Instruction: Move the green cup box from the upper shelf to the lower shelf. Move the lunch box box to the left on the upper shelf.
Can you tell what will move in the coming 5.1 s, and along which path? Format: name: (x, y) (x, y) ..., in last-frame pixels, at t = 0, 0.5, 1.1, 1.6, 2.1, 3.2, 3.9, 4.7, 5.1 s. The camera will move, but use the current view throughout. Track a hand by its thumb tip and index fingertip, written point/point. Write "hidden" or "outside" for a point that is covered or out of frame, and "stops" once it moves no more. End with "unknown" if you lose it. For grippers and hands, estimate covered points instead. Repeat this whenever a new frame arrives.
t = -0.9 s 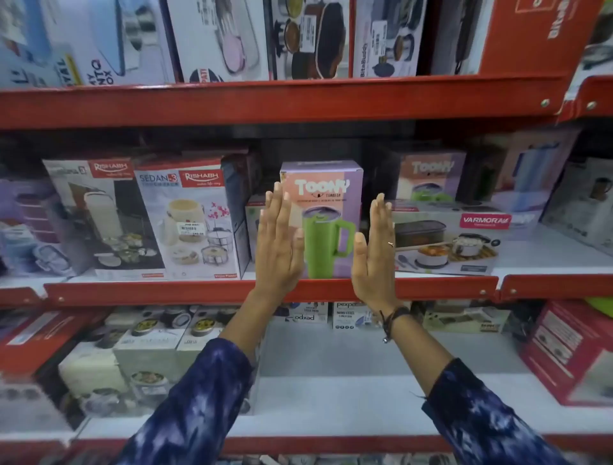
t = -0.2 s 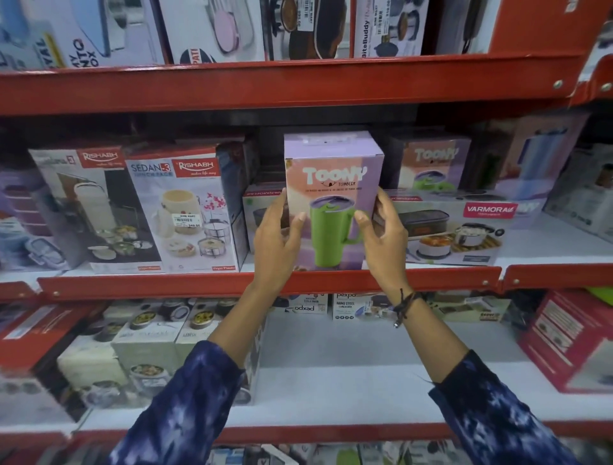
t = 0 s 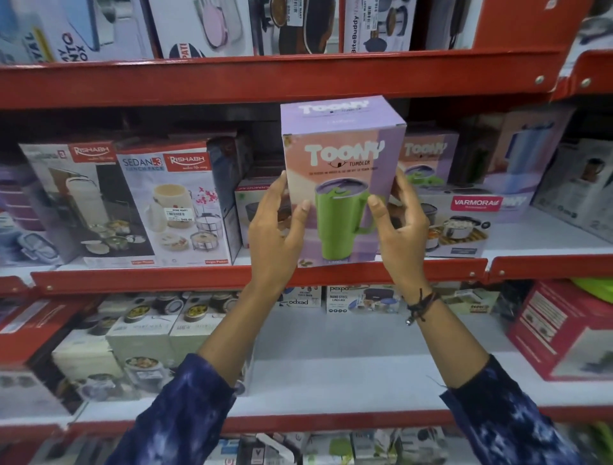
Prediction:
purple Toony green tumbler box: (341, 186) (375, 303) (362, 347) stops
white Varmora lunch box carton: (443, 222) (443, 222) (443, 222) (443, 222) (434, 219) (365, 281) (305, 214) (295, 229) (295, 229)
left hand: (303, 200)/(285, 175) (347, 312)/(331, 285) (334, 361)/(330, 337) (340, 322)/(339, 302) (369, 223)/(361, 214) (285, 286)/(280, 268) (264, 232)/(229, 207) (286, 250)/(265, 231) (333, 349)/(309, 315)
right hand: (371, 195)/(395, 164) (397, 310)/(411, 283) (382, 355)/(391, 329) (414, 321)/(425, 302) (479, 226)/(491, 217) (434, 284)/(444, 261) (359, 224)/(374, 203) (354, 243)/(368, 221) (400, 330)/(405, 311)

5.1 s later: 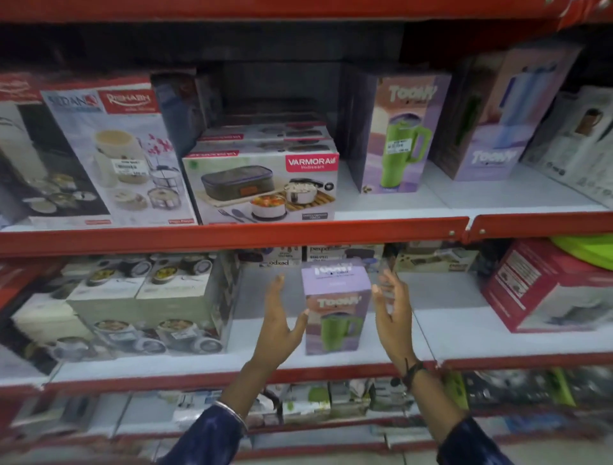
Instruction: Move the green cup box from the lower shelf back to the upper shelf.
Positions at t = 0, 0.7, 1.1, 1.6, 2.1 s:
purple Toony green tumbler box: (335, 309) (335, 308) (345, 287) (362, 285) (438, 134)
left hand: (306, 309)/(283, 276) (312, 337)/(303, 321) (307, 299)/(301, 278) (324, 293)/(312, 267) (386, 174)/(369, 140)
right hand: (375, 289)/(381, 270) (374, 318)/(368, 302) (387, 286)/(385, 268) (404, 280)/(403, 261) (456, 172)/(478, 139)

